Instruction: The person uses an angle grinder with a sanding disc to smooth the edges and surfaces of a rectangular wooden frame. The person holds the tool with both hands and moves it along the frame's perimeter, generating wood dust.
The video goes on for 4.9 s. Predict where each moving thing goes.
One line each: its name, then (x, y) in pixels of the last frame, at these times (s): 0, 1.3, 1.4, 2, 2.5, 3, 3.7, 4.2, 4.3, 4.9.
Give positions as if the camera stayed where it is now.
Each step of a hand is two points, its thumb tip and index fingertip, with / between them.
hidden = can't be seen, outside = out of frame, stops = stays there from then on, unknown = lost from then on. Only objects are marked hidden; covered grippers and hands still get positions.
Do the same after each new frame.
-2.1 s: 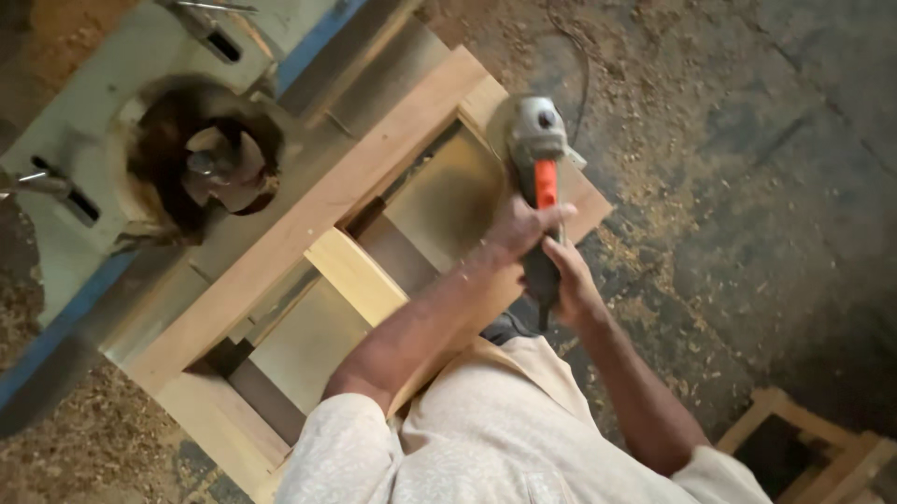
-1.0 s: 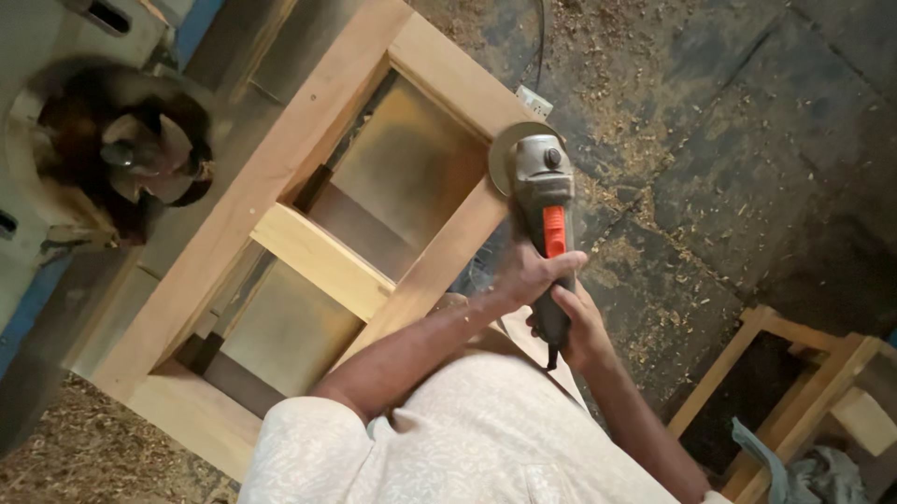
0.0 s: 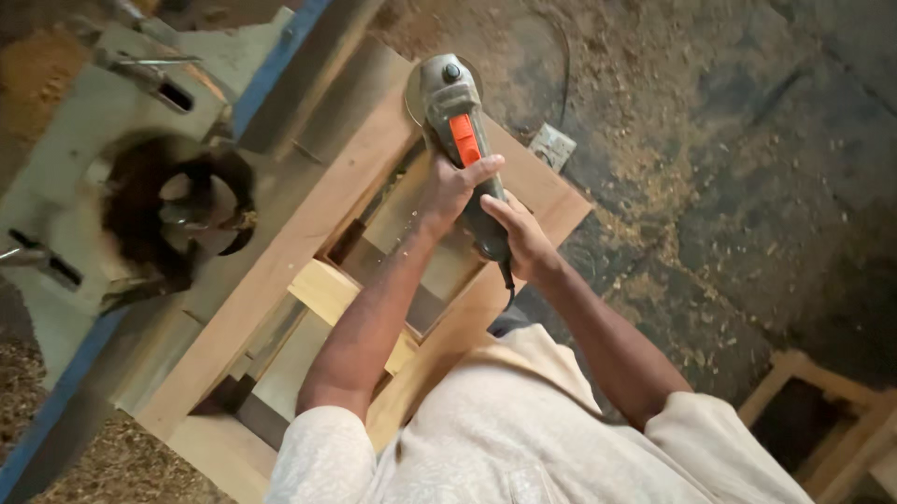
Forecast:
angle grinder with orange switch: (465, 147) (580, 287) (584, 299) (480, 175) (533, 261) (644, 300) (671, 231) (650, 257) (618, 287) outside
left hand: (495, 159)/(473, 133) (611, 323)/(566, 250) (618, 337)/(556, 254) (507, 195)/(496, 207) (568, 289)/(545, 270) (686, 329)/(640, 273) (720, 242)/(611, 219) (701, 274)/(591, 258) (667, 304)/(562, 292) outside
right hand: (487, 196)/(477, 195) (590, 349)/(570, 329) (592, 363)/(569, 343) (499, 232)/(491, 225) (554, 329)/(542, 301) (666, 361)/(640, 342) (716, 276)/(684, 278) (706, 296)/(678, 308) (681, 320)/(658, 332) outside/(478, 503)

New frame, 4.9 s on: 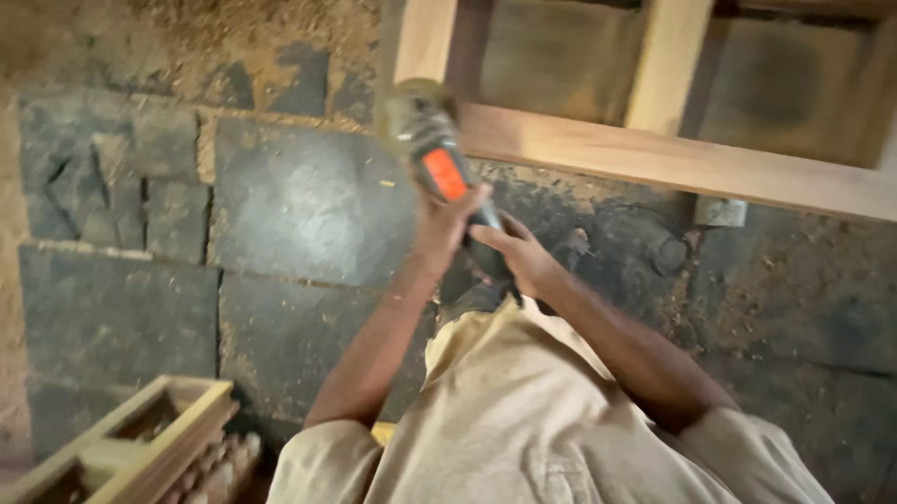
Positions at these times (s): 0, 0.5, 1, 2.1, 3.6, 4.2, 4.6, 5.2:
angle grinder with orange switch: (444, 172) (706, 271) outside (896, 68) (544, 29) (499, 67) (498, 113) (463, 249)
left hand: (478, 194)/(440, 169) (750, 313)/(724, 228) outside outside/(892, 41) (578, 44)/(541, 17) (537, 83)/(498, 55) (536, 134)/(489, 103) (501, 259)/(447, 238)
right hand: (479, 232)/(474, 218) (690, 335)/(668, 316) (872, 276)/(831, 258) (869, 138)/(814, 148) (567, 79)/(545, 98) (527, 122)/(518, 132) (533, 167)/(522, 175) (516, 284)/(505, 271)

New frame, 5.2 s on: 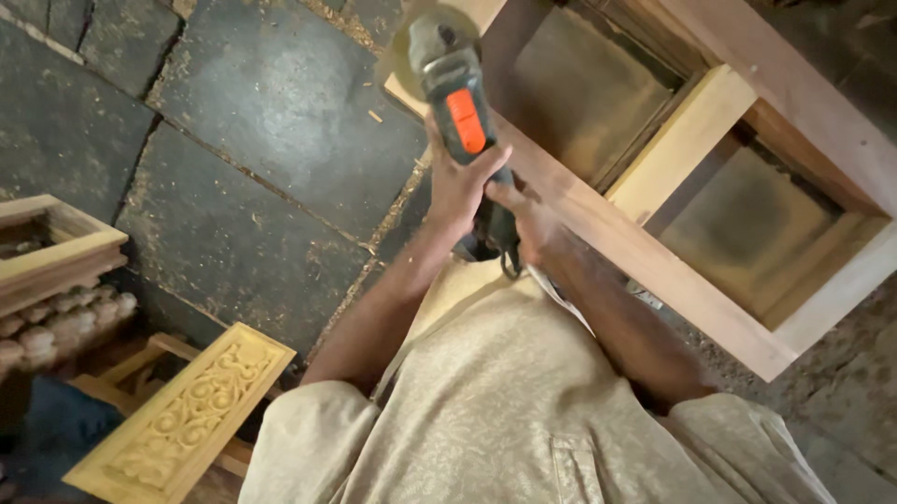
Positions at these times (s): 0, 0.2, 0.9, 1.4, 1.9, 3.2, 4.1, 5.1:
angle grinder with orange switch: (464, 126) (459, 161) outside outside (709, 47) (872, 253) (794, 136) outside
left hand: (505, 146)/(455, 105) (500, 188)/(445, 146) outside (659, 30)/outside (734, 93)/(709, 19) (869, 295)/(884, 224) (799, 175)/(788, 111) (628, 18)/outside
right hand: (494, 188)/(485, 176) (492, 226)/(483, 210) (556, 14)/(537, 28) (627, 68)/(600, 75) (687, 124)/(662, 121) (823, 291)/(783, 271) (764, 186)/(730, 179) (593, 53)/(579, 54)

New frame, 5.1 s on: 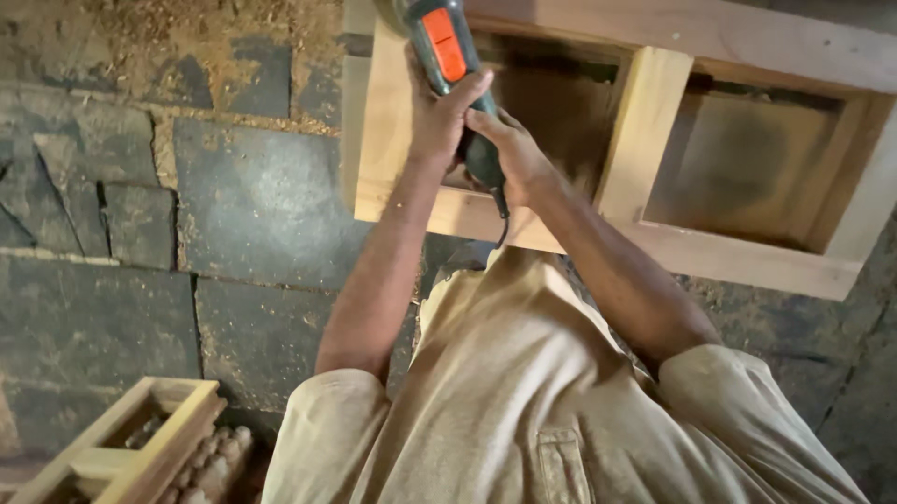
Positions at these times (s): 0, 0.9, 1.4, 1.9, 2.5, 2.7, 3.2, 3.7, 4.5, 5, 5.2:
angle grinder with orange switch: (446, 49) (705, 135) (671, 223) (685, 193) (743, 118) (713, 177) (717, 244) (722, 201) (530, 176) (578, 68) (570, 33)
left hand: (482, 74)/(442, 35) (732, 177)/(695, 112) (701, 267)/(655, 195) (720, 235)/(685, 165) (776, 163)/(740, 96) (745, 219)/(705, 145) (740, 291)/(695, 207) (744, 245)/(689, 168) (567, 201)/(520, 153) (604, 98)/(562, 53) (605, 59)/(557, 16)
right hand: (472, 113)/(465, 114) (689, 200)/(653, 204) (660, 283)/(628, 275) (675, 255)/(639, 250) (726, 186)/(693, 184) (695, 242)/(665, 239) (700, 304)/(668, 289) (711, 257)/(665, 255) (547, 233)/(533, 225) (584, 133)/(557, 145) (581, 96)/(556, 112)

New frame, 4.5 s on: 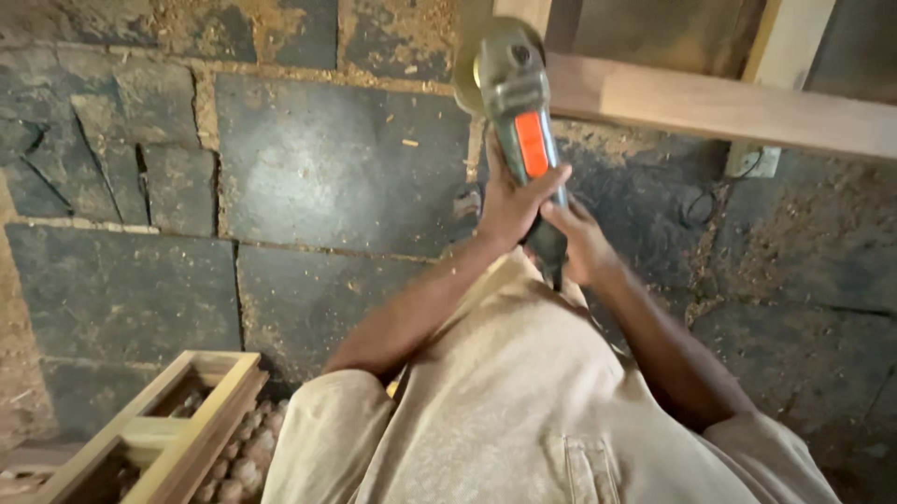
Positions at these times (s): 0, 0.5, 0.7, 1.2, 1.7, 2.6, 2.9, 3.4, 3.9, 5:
angle grinder with orange switch: (527, 143) (572, 20) outside (568, 181) (856, 262) outside outside (656, 136) (538, 124) (510, 145)
rectangular wooden frame with crossbar: (785, 31) (785, 31) (785, 31) (785, 31) (785, 31) (445, 66) (351, 108) (220, 194) (162, 212) (86, 264)
left hand: (565, 166)/(515, 119) (601, 50)/(555, 5) (598, 6)/outside (598, 223)/(563, 147) (808, 330)/(831, 234) (720, 126)/(687, 116) (562, 172)/(532, 132) (402, 264)/(380, 242) (153, 308)/(145, 310) (137, 411)/(127, 402)
right hand: (549, 202)/(537, 194) (584, 91)/(558, 107) (578, 50)/(554, 71) (559, 251)/(551, 219) (810, 328)/(772, 246) outside outside (654, 199)/(634, 149) (546, 187)/(528, 145) (509, 220)/(493, 170)

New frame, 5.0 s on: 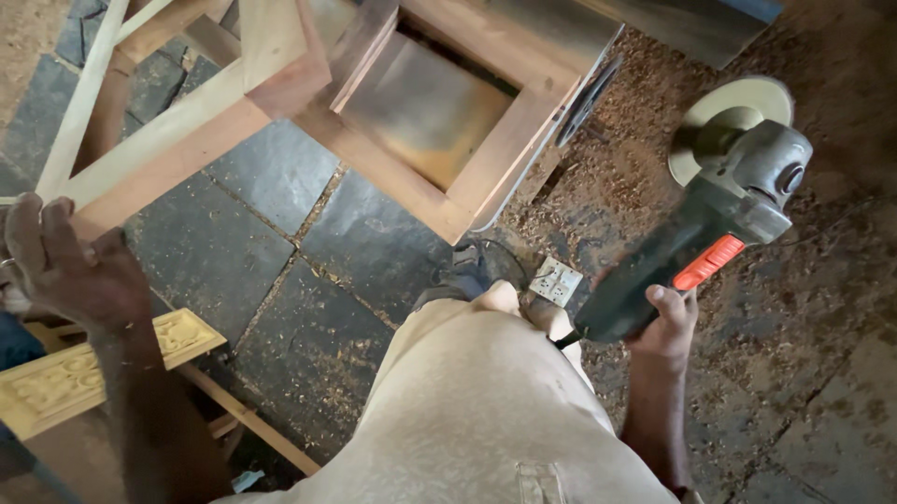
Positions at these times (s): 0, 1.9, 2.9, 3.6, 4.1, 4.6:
angle grinder with orange switch: (694, 235) (789, 325) (795, 338) (757, 381) (707, 426) (498, 325)
rectangular wooden frame with crossbar: (175, 49) (402, 147) (394, 174) (320, 226) (400, 276) (400, 276)
left hand: (75, 235)/(67, 217) (401, 143)/(396, 114) (407, 149)/(404, 123) (573, 273)/(583, 234) (672, 468)/(659, 413) (512, 358)/(511, 323)
right hand: (652, 291)/(647, 245) (756, 370)/(749, 316) (758, 385)/(752, 327) (733, 430)/(724, 387) (686, 476)/(680, 441) (503, 365)/(510, 332)

